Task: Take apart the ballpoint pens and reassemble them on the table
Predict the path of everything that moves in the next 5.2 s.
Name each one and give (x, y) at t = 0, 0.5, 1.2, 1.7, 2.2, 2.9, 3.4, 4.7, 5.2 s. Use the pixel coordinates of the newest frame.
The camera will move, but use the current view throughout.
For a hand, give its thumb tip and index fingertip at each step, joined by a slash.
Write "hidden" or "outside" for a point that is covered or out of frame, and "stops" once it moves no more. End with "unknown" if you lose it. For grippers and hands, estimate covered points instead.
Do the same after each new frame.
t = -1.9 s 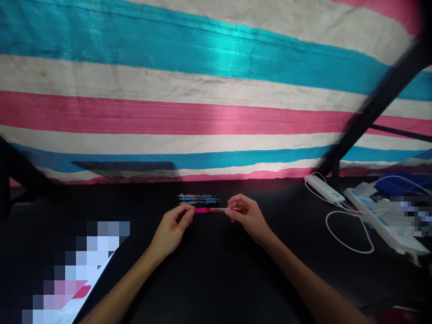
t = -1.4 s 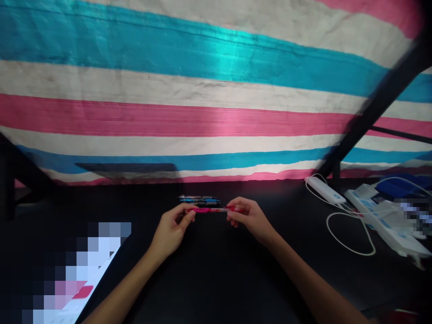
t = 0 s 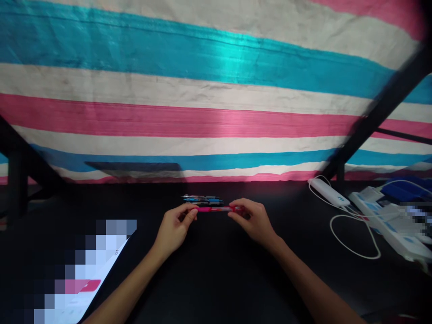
pink ballpoint pen: (217, 209) (217, 214) (219, 211) (241, 213) (257, 221) (256, 221) (256, 220) (260, 217) (262, 217)
gray ballpoint pen: (205, 204) (205, 204) (205, 204) (205, 204) (205, 204) (205, 204) (205, 204) (207, 213) (207, 214)
left hand: (198, 210)/(199, 215) (197, 213)/(202, 212) (201, 215)/(201, 224) (225, 248)/(224, 235) (217, 233)/(217, 234) (213, 229)/(213, 233) (212, 227)/(213, 232) (200, 218)/(202, 212) (200, 218)/(203, 216)
right hand: (230, 215)/(230, 207) (231, 209)/(238, 225) (233, 206)/(237, 217) (249, 192)/(245, 194) (263, 191)/(267, 206) (263, 192)/(268, 205) (262, 189)/(264, 204) (254, 206)/(252, 206) (257, 207)/(254, 206)

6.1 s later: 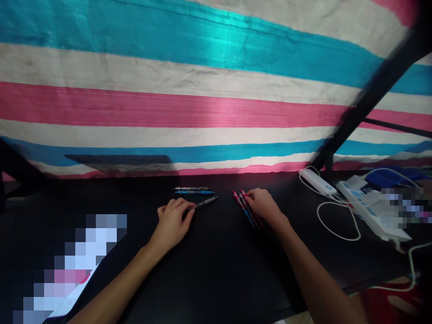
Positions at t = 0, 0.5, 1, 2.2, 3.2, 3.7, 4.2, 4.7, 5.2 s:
gray ballpoint pen: (198, 205) (198, 206) (207, 205) (197, 197) (205, 212) (199, 226) (196, 224) (198, 220) (209, 201)
left hand: (193, 210)/(197, 209) (194, 210)/(197, 209) (198, 210)/(204, 205) (189, 201)/(187, 195) (194, 215)/(195, 214) (196, 211)/(189, 222) (186, 215)/(186, 222) (186, 217)/(187, 223) (192, 206)/(194, 200)
right hand: (247, 197)/(245, 199) (243, 199)/(243, 197) (224, 203)/(222, 195) (224, 199)/(222, 193) (214, 210)/(212, 221) (206, 223)/(203, 237) (202, 225)/(202, 236) (206, 225)/(201, 224) (220, 203)/(217, 201)

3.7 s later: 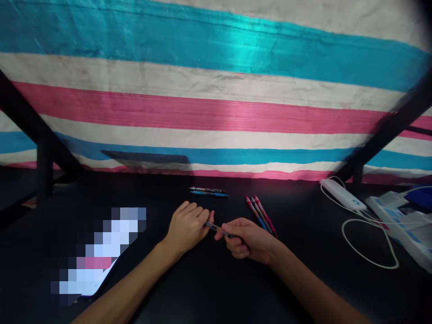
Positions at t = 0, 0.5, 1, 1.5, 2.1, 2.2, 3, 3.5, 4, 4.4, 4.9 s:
gray ballpoint pen: (215, 228) (211, 225) (213, 222) (225, 204) (225, 204) (224, 203) (224, 201) (223, 201) (224, 201) (224, 200) (222, 196)
left hand: (211, 213)/(203, 222) (201, 214)/(200, 222) (200, 217)/(201, 223) (208, 207)/(209, 201) (203, 201)/(202, 210) (202, 201)/(202, 208) (203, 201)/(203, 204) (203, 201)/(204, 202) (203, 200)/(203, 201) (203, 200)/(203, 201) (200, 198)/(200, 198)
right hand: (222, 226)/(218, 240) (217, 227)/(216, 238) (221, 227)/(215, 225) (236, 207)/(232, 204) (238, 206)/(234, 200) (240, 200)/(234, 202) (239, 204)/(238, 204) (241, 201)/(236, 201) (241, 203)/(240, 199) (240, 205)/(240, 199) (249, 195)/(248, 193)

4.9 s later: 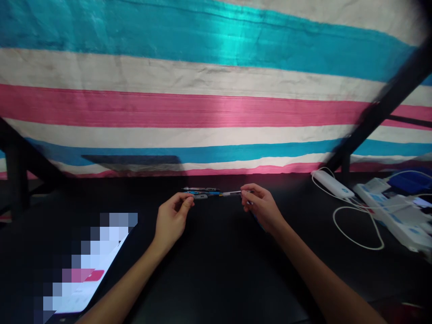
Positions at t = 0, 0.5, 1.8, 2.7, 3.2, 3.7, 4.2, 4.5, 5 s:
gray ballpoint pen: (216, 194) (213, 193) (218, 200) (220, 202) stops
left hand: (194, 198)/(194, 198) (190, 196)/(191, 196) (200, 203)/(200, 200) (201, 204)/(201, 200) (201, 205)/(201, 200) (201, 204)/(200, 200) (200, 204)/(200, 200) (199, 205)/(199, 202) (200, 200)/(204, 213)
right hand: (243, 192)/(242, 190) (251, 186)/(251, 181) (233, 201)/(234, 198) (234, 204)/(234, 193) (236, 197)/(237, 210) (233, 202)/(233, 203) (232, 209)/(232, 194) (233, 201)/(236, 213) (232, 206)/(232, 206)

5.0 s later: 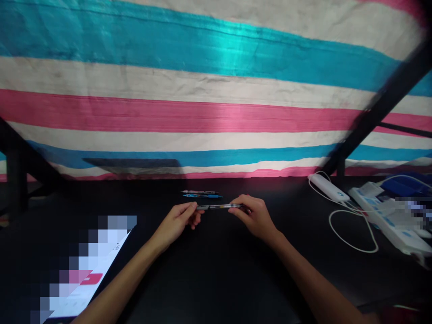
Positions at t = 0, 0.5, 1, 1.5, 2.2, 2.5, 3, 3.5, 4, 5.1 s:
gray ballpoint pen: (216, 207) (218, 208) (243, 208) (260, 214) (259, 215) (259, 214) (268, 196) (260, 201) (259, 204) (261, 209)
blue ballpoint pen: (203, 196) (203, 196) (203, 196) (203, 196) (203, 196) (203, 196) (203, 196) (202, 202) (200, 205) (205, 204)
left hand: (199, 203)/(203, 216) (201, 211)/(197, 225) (229, 252)/(228, 242) (219, 231)/(217, 234) (217, 230)/(215, 235) (217, 229)/(215, 235) (205, 214)/(208, 203) (197, 207)/(198, 200) (198, 210)/(201, 208) (200, 207)/(200, 204)
right hand: (231, 209)/(231, 209) (233, 203)/(238, 214) (251, 186)/(244, 188) (269, 182)/(269, 200) (265, 183)/(267, 202) (273, 179)/(266, 201) (268, 185)/(265, 179) (259, 199)/(257, 186) (259, 201)/(254, 192) (248, 209)/(251, 197)

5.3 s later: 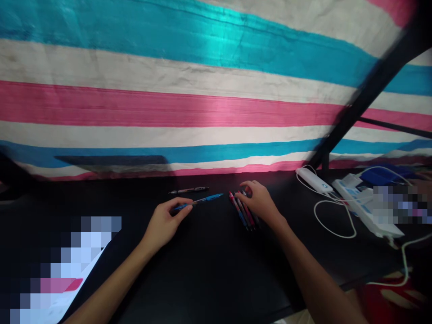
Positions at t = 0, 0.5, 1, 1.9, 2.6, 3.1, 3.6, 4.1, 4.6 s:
blue ballpoint pen: (199, 201) (199, 218) (195, 211) (201, 198) (199, 224) (195, 228) (198, 220) (208, 201) (206, 204)
left hand: (192, 206)/(193, 203) (213, 232)/(212, 230) (202, 215)/(198, 210) (187, 204)/(186, 196) (190, 211)/(184, 220) (187, 212)/(181, 223) (189, 211)/(183, 220) (184, 205)/(188, 202) (182, 201)/(182, 213)
right hand: (237, 194)/(239, 188) (207, 224)/(203, 226) (212, 212)/(212, 218) (223, 199)/(221, 197) (208, 227)/(206, 238) (199, 236)/(202, 246) (205, 220)/(209, 235) (225, 196)/(228, 210) (222, 198)/(218, 199)

